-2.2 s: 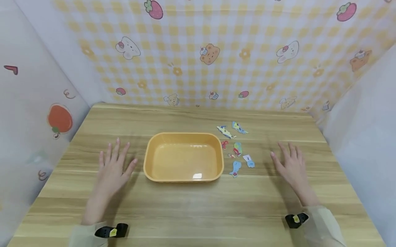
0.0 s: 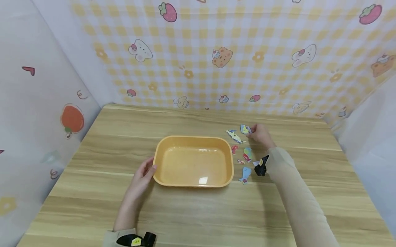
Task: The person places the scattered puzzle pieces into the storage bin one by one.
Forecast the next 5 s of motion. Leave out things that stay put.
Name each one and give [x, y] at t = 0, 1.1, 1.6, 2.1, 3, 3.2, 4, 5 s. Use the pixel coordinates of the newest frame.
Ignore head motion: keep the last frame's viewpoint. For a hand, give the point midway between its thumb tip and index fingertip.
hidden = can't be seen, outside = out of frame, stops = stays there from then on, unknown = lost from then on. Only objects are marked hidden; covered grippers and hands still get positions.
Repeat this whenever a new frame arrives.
blue and yellow fish puzzle piece: [246, 130] [241, 128] [198, 137] [176, 152] [178, 155] stops
right hand: [248, 134] [241, 131] [200, 140] [176, 149] [181, 140] [203, 126] [235, 140] [235, 132]

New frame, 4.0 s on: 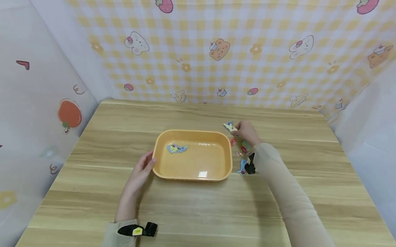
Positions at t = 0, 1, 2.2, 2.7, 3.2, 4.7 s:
pale yellow shark puzzle piece: [231, 128] [231, 123] [204, 135] [201, 146] [201, 149] [199, 149]
right hand: [233, 133] [233, 125] [207, 136] [205, 147] [204, 148] [219, 123]

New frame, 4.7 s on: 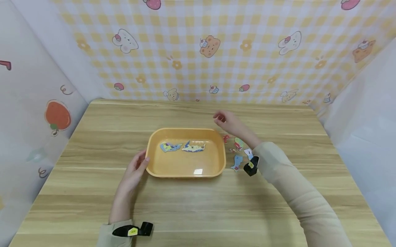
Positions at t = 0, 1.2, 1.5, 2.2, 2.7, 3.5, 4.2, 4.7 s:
red and purple puzzle piece: [226, 139] [225, 137] [225, 135] [230, 129] [216, 129] [187, 140] [170, 153] [163, 156]
right hand: [212, 120] [224, 139] [223, 135] [229, 126] [214, 127] [180, 139] [164, 150] [157, 153]

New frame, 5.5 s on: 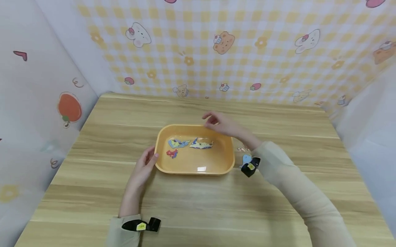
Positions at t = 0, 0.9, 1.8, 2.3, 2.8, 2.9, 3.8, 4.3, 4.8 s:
green and red puzzle piece: hidden [248, 143] [244, 139] [246, 138] [245, 134] [243, 133] [215, 138] [199, 145] [191, 150]
right hand: [201, 123] [250, 137] [243, 139] [244, 138] [242, 130] [240, 129] [211, 137] [196, 144] [189, 148]

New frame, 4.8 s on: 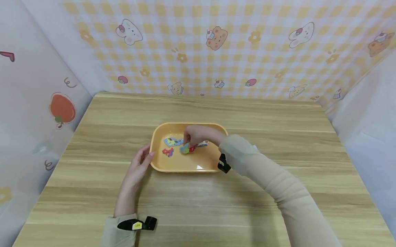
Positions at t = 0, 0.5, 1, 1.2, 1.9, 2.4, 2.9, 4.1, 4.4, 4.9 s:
tiny orange fish puzzle piece: [238, 146] [238, 146] [238, 146] [238, 146] [238, 146] [238, 146] [238, 145] [229, 131] [220, 129] [210, 136]
right hand: [185, 147] [182, 149] [183, 148] [183, 145] [201, 128] [225, 128] [234, 144] [228, 132] [217, 130] [206, 137]

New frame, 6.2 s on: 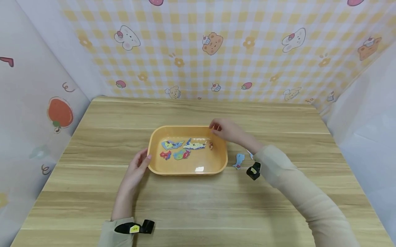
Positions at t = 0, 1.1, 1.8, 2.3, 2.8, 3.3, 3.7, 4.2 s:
white and blue puzzle piece: [251, 154] [251, 153] [251, 153] [245, 140] [221, 137] [208, 144] [201, 153] [201, 154]
right hand: [209, 131] [249, 153] [250, 152] [243, 138] [218, 136] [203, 144] [198, 153] [197, 146]

